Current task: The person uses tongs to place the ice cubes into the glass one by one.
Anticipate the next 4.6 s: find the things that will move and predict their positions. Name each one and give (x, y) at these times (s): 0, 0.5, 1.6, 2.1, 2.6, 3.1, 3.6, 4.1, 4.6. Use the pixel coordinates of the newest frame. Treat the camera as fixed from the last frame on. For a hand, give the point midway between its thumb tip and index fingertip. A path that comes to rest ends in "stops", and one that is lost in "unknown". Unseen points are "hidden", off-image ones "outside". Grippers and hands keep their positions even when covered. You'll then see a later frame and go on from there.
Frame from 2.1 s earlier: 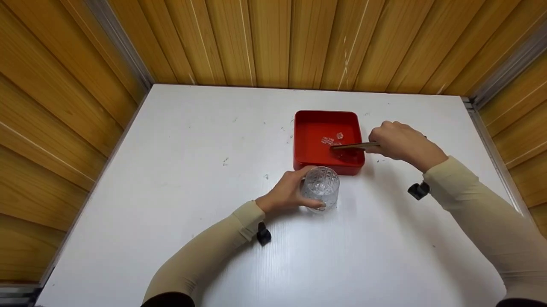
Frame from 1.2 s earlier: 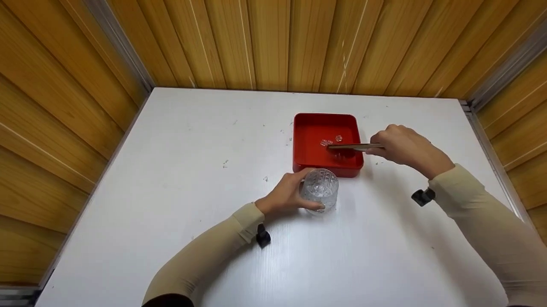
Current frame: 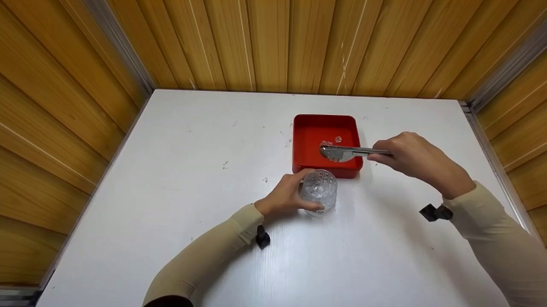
metal tongs: (350, 152) (348, 160) (341, 172) (340, 174) (339, 173) (339, 172) (341, 158) (341, 145) (340, 136)
right hand: (376, 165) (373, 173) (365, 183) (364, 186) (363, 185) (363, 183) (365, 167) (365, 156) (359, 145)

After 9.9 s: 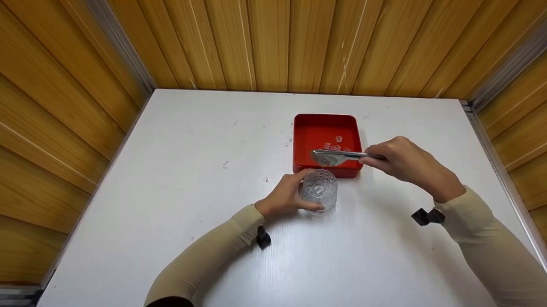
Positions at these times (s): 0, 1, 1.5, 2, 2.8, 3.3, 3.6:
metal tongs: (344, 155) (342, 172) (343, 171) (344, 168) (349, 154) (349, 144) (349, 139)
right hand: (370, 168) (366, 185) (363, 182) (364, 177) (370, 163) (370, 153) (369, 149)

